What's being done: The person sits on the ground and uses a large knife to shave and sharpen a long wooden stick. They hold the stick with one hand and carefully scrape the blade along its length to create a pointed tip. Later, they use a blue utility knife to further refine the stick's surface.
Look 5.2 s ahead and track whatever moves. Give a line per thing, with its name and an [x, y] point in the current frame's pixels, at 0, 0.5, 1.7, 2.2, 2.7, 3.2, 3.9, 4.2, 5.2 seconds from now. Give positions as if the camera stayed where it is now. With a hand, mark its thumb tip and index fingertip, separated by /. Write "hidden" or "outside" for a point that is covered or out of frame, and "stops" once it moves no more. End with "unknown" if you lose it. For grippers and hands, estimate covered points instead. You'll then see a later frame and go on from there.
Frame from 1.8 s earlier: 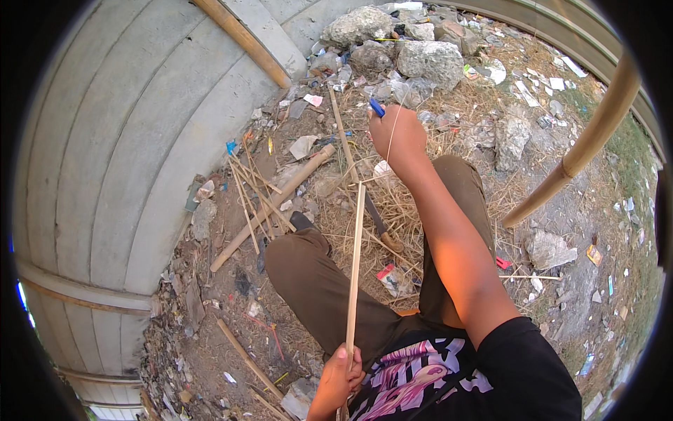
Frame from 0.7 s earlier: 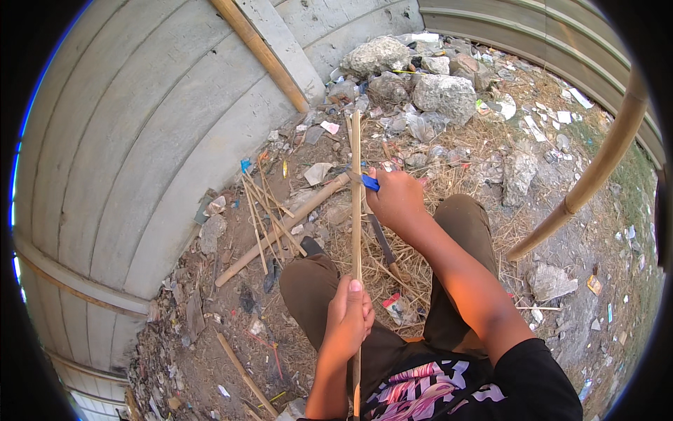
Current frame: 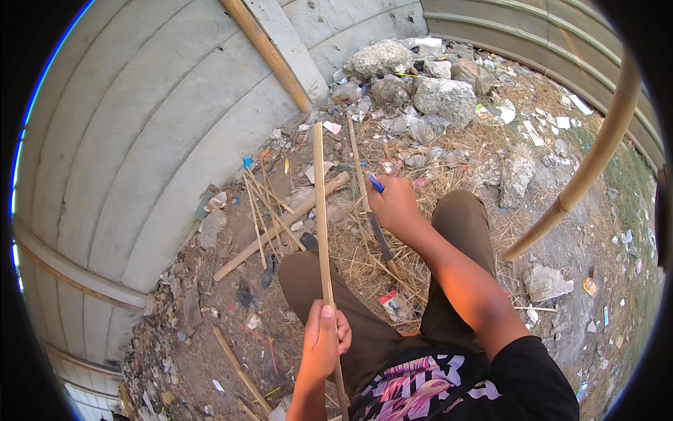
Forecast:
long split bamboo strip: [326, 279] [331, 225] [353, 284] [313, 274] [321, 240] [329, 244] [326, 270] [335, 254] [349, 259]
blue utility knife: [376, 185] [350, 226] [376, 162] [339, 233] [339, 244] [346, 222] [373, 180] [357, 201] [366, 187]
left hand: [325, 304]/[339, 316] [328, 233]/[338, 248] [348, 314]/[355, 332] [311, 282]/[321, 290] [320, 248]/[329, 251] [326, 255]/[339, 265] [324, 293]/[332, 303] [336, 269]/[355, 281] [357, 277]/[361, 305]
right hand: [367, 185]/[373, 195] [346, 209]/[357, 219] [382, 166]/[387, 171] [336, 227]/[348, 233] [333, 230]/[345, 236] [343, 199]/[355, 214] [369, 172]/[377, 187] [351, 189]/[361, 203] [370, 163]/[375, 179]

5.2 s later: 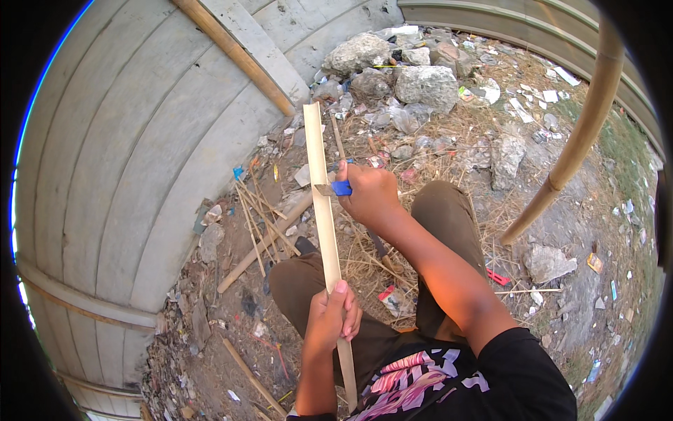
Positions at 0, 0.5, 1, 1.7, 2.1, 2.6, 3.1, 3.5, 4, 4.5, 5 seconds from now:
long split bamboo strip: [331, 263] [332, 295] [313, 236] [325, 249] [345, 297] [347, 305] [365, 294] [408, 292] [367, 271] [377, 282] [406, 308]
blue utility knife: [342, 188] [372, 162] [332, 222] [338, 200] [355, 174] [371, 299] [384, 300] [444, 139] [384, 269] [395, 267] [443, 160]
left hand: [341, 281]/[348, 307] [345, 336]/[352, 334] [337, 240]/[325, 240] [344, 270]/[336, 261] [362, 347]/[355, 340] [368, 349]/[359, 344] [378, 344]/[367, 336] [399, 358]/[392, 346] [381, 294]/[378, 273] [387, 322]/[380, 298] [398, 363]/[393, 347]
right hand: [343, 164]/[351, 179] [358, 157]/[363, 175] [320, 209]/[331, 216] [331, 178]/[339, 194] [346, 166]/[353, 181] [359, 277]/[372, 287] [378, 272]/[382, 273] [420, 134]/[424, 158] [380, 248]/[393, 255] [385, 243]/[397, 256] [432, 157]/[440, 173]

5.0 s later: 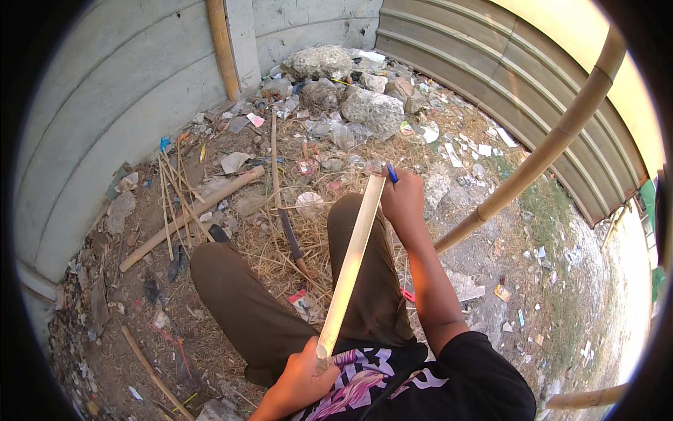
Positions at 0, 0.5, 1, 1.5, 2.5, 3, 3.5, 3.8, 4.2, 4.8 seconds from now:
long split bamboo strip: [339, 305] [322, 255] [316, 261] [350, 269] [277, 265] [288, 260] [304, 257] [345, 265] [315, 256] [315, 281]
blue utility knife: [392, 175] [338, 267] [337, 265] [422, 86] [301, 272] [311, 265] [334, 161] [392, 65] [347, 188] [337, 212]
left hand: [332, 359]/[324, 344] [329, 286]/[324, 264] [327, 305]/[315, 287] [342, 331]/[327, 318] [279, 291]/[289, 306] [290, 308]/[301, 323] [305, 310]/[314, 325] [333, 323]/[337, 336] [311, 299]/[314, 300] [309, 334]/[306, 319]
right hand: [384, 170]/[385, 186] [332, 245]/[340, 259] [335, 223]/[339, 237] [409, 90]/[412, 108] [291, 253]/[303, 265] [304, 228]/[313, 246] [338, 128]/[339, 149] [380, 66]/[377, 82] [345, 166]/[357, 185] [342, 192]/[351, 209]

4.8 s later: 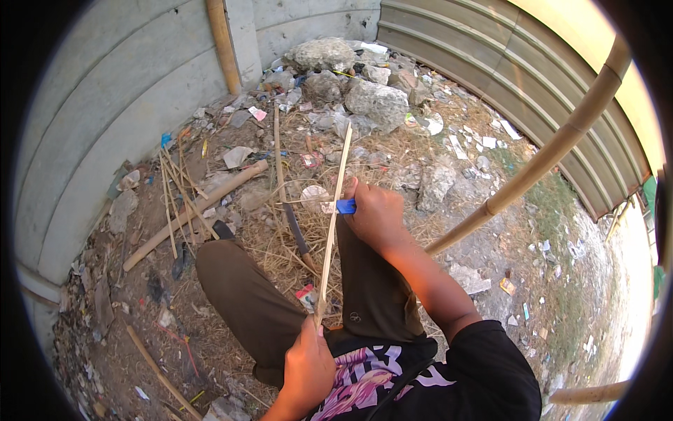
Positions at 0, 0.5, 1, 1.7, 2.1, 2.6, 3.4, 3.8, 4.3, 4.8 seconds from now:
long split bamboo strip: [325, 279] [311, 281] [324, 267] [334, 278] [327, 266] [318, 264] [324, 261] [333, 265] [325, 266] [304, 290]
blue utility knife: [346, 207] [368, 178] [344, 259] [404, 153] [347, 261] [342, 231] [355, 227] [346, 265] [341, 216] [414, 99]
left hand: [319, 334]/[316, 318] [313, 330]/[308, 323] [317, 299]/[327, 310] [325, 323]/[329, 337] [315, 303]/[332, 301] [312, 312]/[321, 330] [314, 297]/[325, 321] [316, 300]/[329, 329] [304, 304]/[324, 331] [293, 336]/[307, 363]
right hand: [351, 186]/[360, 204] [364, 166]/[372, 178] [342, 232]/[353, 246] [395, 141]/[399, 163] [344, 230]/[351, 244] [346, 187]/[351, 204] [351, 205]/[360, 219] [350, 233]/[358, 250] [349, 183]/[353, 203] [403, 107]/[409, 116]

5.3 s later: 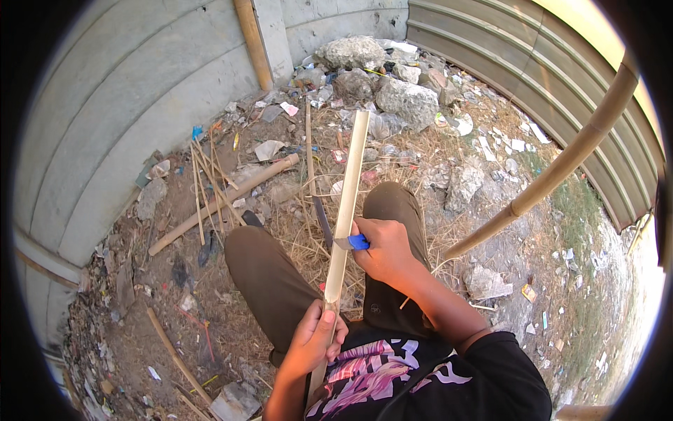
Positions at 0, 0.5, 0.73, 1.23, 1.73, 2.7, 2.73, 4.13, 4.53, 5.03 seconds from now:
long split bamboo strip: [335, 274] [350, 281] [347, 282] [347, 271] [348, 272] [316, 270] [313, 265] [314, 213] [317, 230] [307, 233]
blue utility knife: [359, 242] [384, 212] [393, 172] [383, 214] [384, 194] [374, 198] [368, 201] [327, 162] [349, 158] [317, 230]
left hand: [328, 308]/[338, 318] [341, 323]/[344, 333] [338, 330]/[339, 341] [332, 327]/[337, 342] [340, 334]/[340, 343] [324, 304]/[327, 306] [321, 296]/[325, 299] [321, 211]/[327, 231] [321, 235]/[328, 251] [318, 238]/[320, 244]
right hand: [351, 226]/[361, 238] [381, 193]/[386, 211] [389, 155]/[395, 169] [377, 189]/[380, 205] [386, 160]/[389, 181] [368, 169]/[369, 182] [362, 170]/[364, 182] [332, 157]/[335, 166] [339, 159]/[338, 172] [313, 225]/[320, 229]

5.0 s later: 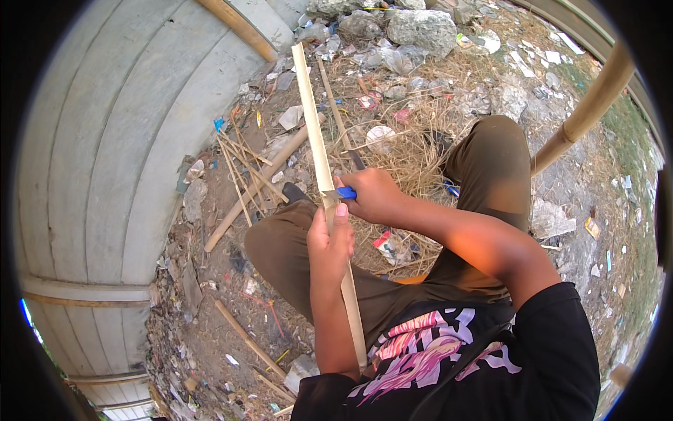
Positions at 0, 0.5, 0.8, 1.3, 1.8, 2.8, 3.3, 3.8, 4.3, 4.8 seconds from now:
long split bamboo strip: [330, 202] [331, 199] [333, 196] [343, 207] [362, 227] [309, 241] [303, 172] [303, 180] [301, 181] [296, 185]
blue utility knife: [346, 193] [342, 171] [341, 159] [382, 105] [368, 115] [368, 133] [329, 105] [317, 158] [312, 156] [338, 147]
left hand: [342, 205]/[348, 210] [341, 203]/[346, 214] [344, 201]/[349, 213] [357, 224]/[362, 233] [376, 247]/[374, 259] [321, 260]/[332, 269] [293, 162]/[311, 167] [291, 171]/[308, 171] [287, 172]/[304, 175] [306, 188]/[309, 187]
right hand: [339, 189]/[349, 191] [340, 167]/[348, 166] [342, 149]/[350, 151] [366, 109]/[370, 117] [356, 117]/[360, 120] [349, 125]/[352, 103] [332, 103]/[340, 123] [315, 167]/[334, 155] [308, 168]/[329, 152] [333, 162]/[342, 156]

